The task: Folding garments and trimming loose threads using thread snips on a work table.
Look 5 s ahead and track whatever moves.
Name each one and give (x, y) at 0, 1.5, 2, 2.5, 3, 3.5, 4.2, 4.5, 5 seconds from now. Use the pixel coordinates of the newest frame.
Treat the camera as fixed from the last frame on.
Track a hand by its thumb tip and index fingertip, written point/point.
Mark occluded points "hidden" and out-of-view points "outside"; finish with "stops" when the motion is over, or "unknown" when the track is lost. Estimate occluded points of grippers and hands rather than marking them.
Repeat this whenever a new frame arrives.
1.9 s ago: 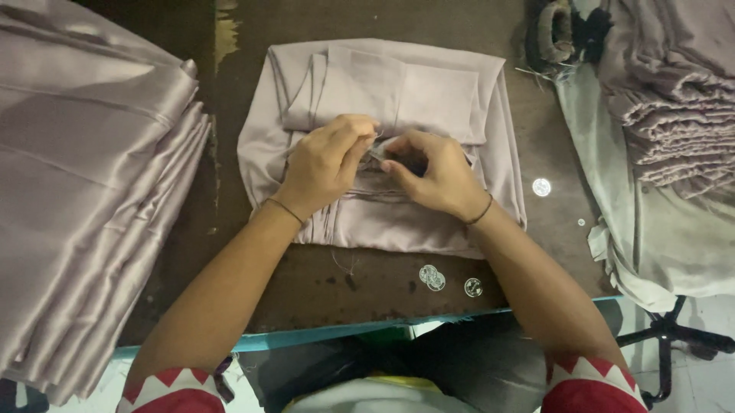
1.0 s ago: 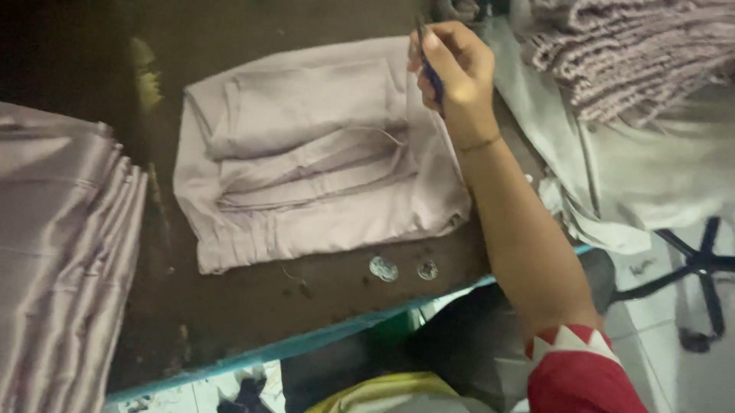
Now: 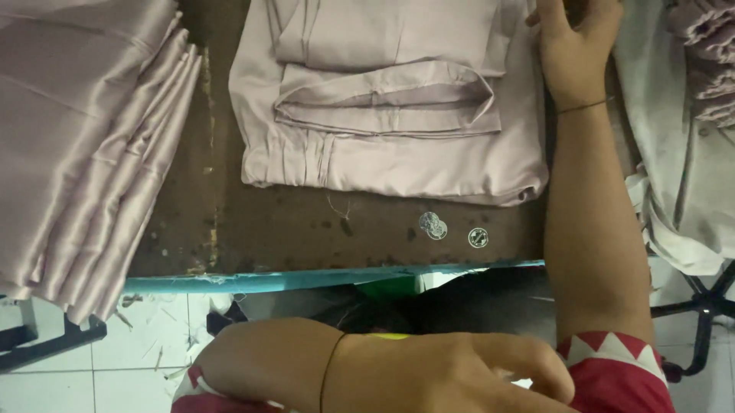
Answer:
folded mauve satin trousers: (388, 86) (384, 72) (386, 75) (387, 80) (394, 82) (394, 80) (386, 71) (390, 70) (381, 68)
dark thread snips: hidden (438, 69) (460, 94) (451, 61) (482, 50) (483, 56) (346, 58) (348, 90) (339, 81)
left hand: outside (380, 132)/(374, 120) (379, 89)/(379, 90) (384, 92)/(396, 89) (294, 74)/(299, 30) (287, 86)/(291, 41) (295, 97)/(292, 93) (286, 48)/(289, 36) (255, 59)/(255, 31)
right hand: outside/(544, 24) (431, 79)/(420, 72) (456, 113)/(440, 90) (450, 73)/(449, 48) (455, 53)/(471, 50) (452, 73)/(471, 57) (325, 64)/(326, 45) (324, 92)/(314, 67) (315, 88)/(305, 65)

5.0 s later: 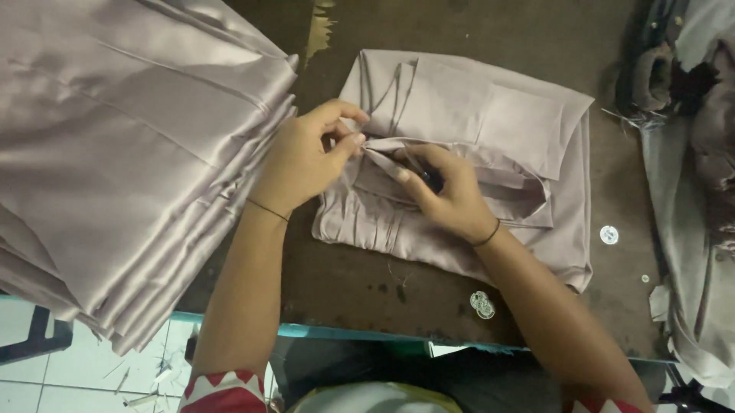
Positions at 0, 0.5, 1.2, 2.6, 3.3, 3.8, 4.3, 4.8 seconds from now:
folded mauve satin trousers: (457, 164) (465, 169) (483, 170) (469, 173) (462, 166) stops
dark thread snips: (425, 172) (407, 176) (396, 163) (471, 165) (492, 132) (453, 164) (454, 169) (459, 170)
left hand: (360, 145)/(369, 124) (366, 160)/(385, 136) (369, 169)/(372, 156) (388, 155)/(385, 153) (403, 153)/(408, 161) (414, 152)/(423, 155) stops
right hand: (402, 174)/(396, 152) (389, 176)/(398, 159) (393, 169)/(400, 157) (445, 165)/(447, 160) (472, 129)/(491, 93) (430, 172)/(438, 149) (431, 172)/(442, 157) (431, 168)/(445, 159)

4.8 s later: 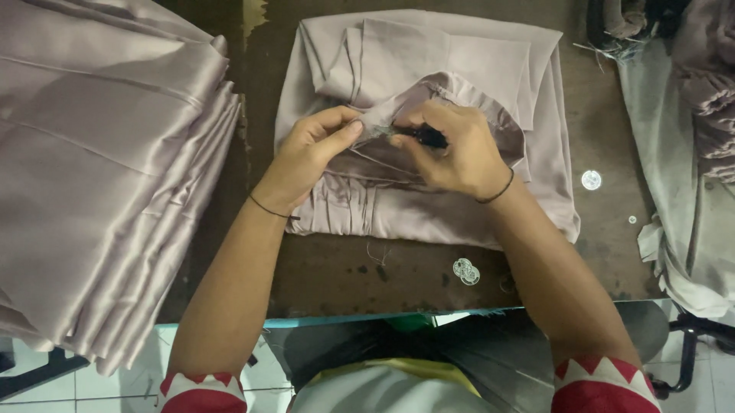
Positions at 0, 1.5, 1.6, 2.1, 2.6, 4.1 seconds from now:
dark thread snips: (420, 134) (415, 131) (416, 133) (438, 130) (441, 148) (431, 137)
right hand: (390, 136)/(404, 125) (398, 136)/(401, 123) (396, 138)/(402, 125) (392, 140)/(409, 100) (404, 160)/(402, 151) (414, 146)/(408, 127)

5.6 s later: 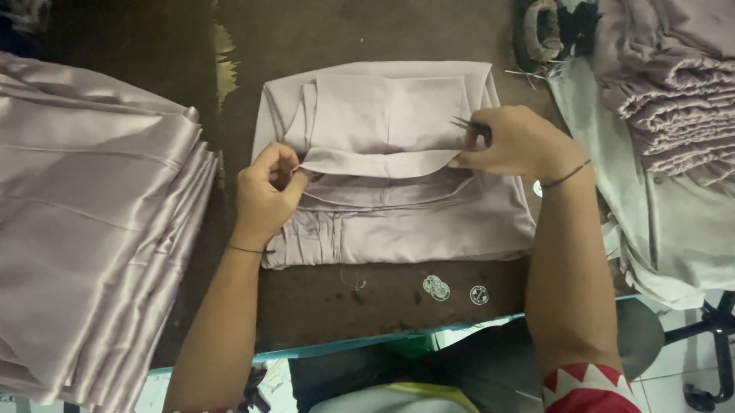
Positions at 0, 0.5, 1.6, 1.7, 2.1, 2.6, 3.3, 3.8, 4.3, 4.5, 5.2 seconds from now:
folded mauve satin trousers: (388, 166) (390, 164) (381, 162) (376, 163) stops
dark thread snips: (474, 128) (483, 132) (505, 75) (490, 80) (424, 156) (425, 167) (408, 178) (415, 181) (396, 185) stops
left hand: (299, 172)/(295, 168) (282, 164)/(284, 168) (397, 217)/(393, 197) (390, 213)/(388, 203) (377, 198)/(377, 191) (371, 214)/(367, 205) (362, 189)/(360, 183) (361, 185)/(356, 183) stops
right hand: (455, 161)/(475, 149) (475, 165)/(481, 153) (488, 64)/(468, 81) (470, 72)/(455, 94) (401, 142)/(391, 157) (402, 180)/(389, 175) (391, 198)/(387, 179) (402, 199)/(394, 180) (380, 197)/(378, 187) stops

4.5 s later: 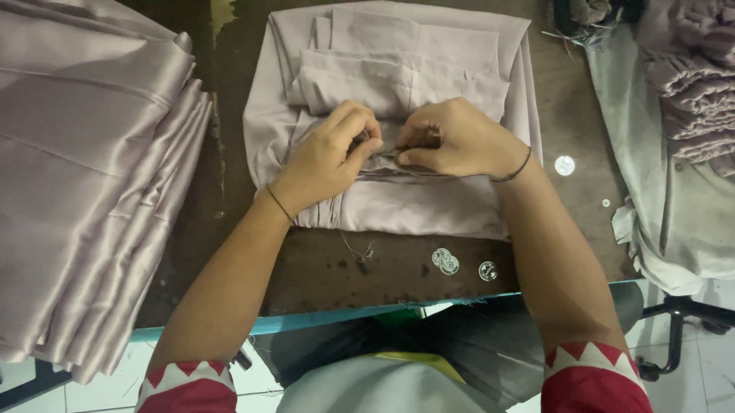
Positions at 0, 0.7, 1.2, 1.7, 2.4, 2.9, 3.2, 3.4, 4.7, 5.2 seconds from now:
dark thread snips: (418, 145) (419, 144) (427, 146) (423, 146) (416, 147) (417, 146) (417, 145) (422, 144) (487, 143) (496, 127)
left hand: (380, 143)/(371, 141) (377, 140)/(372, 141) (382, 149)/(376, 142) (384, 156)/(385, 149) (385, 147)/(382, 145) (387, 145)/(382, 144) (386, 145)/(381, 143) (385, 144)/(380, 142) (346, 159)/(339, 153) (355, 146)/(344, 148)
right hand: (399, 159)/(398, 149) (400, 162)/(398, 148) (410, 166)/(406, 148) (407, 162)/(406, 151) (407, 157)/(400, 147) (401, 161)/(399, 148) (400, 159)/(398, 148) (403, 162)/(400, 143) (465, 171)/(487, 156) (488, 140)/(489, 142)

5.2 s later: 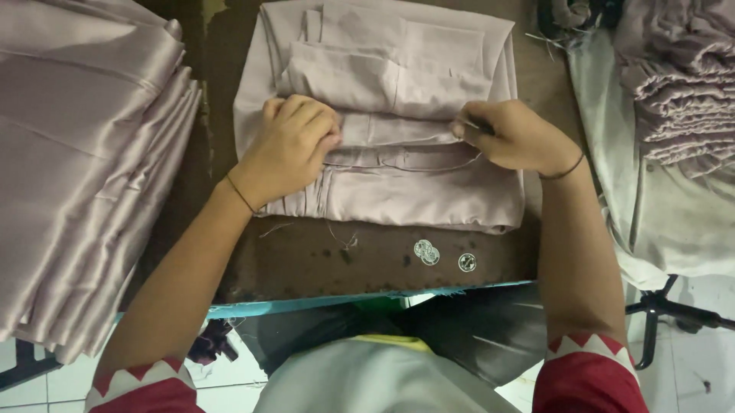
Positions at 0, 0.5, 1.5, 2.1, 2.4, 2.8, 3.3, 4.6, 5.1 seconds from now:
dark thread snips: (478, 124) (474, 61) (412, 82) (406, 91) (402, 90) (424, 84) (494, 85) (432, 119) (427, 130)
left hand: (342, 138)/(330, 139) (369, 65)/(374, 71) (360, 52)/(361, 59) (377, 62)/(378, 65) (372, 62)/(378, 62) (349, 46)/(355, 54) (205, 262)/(215, 270) (379, 128)/(379, 124) (381, 124)/(388, 121)
right hand: (470, 137)/(471, 138) (452, 62)/(471, 78) (390, 89)/(398, 69) (387, 97)/(395, 75) (388, 94)/(397, 81) (392, 87)/(399, 68) (455, 89)/(455, 84) (418, 136)/(431, 150) (407, 139)/(413, 137)

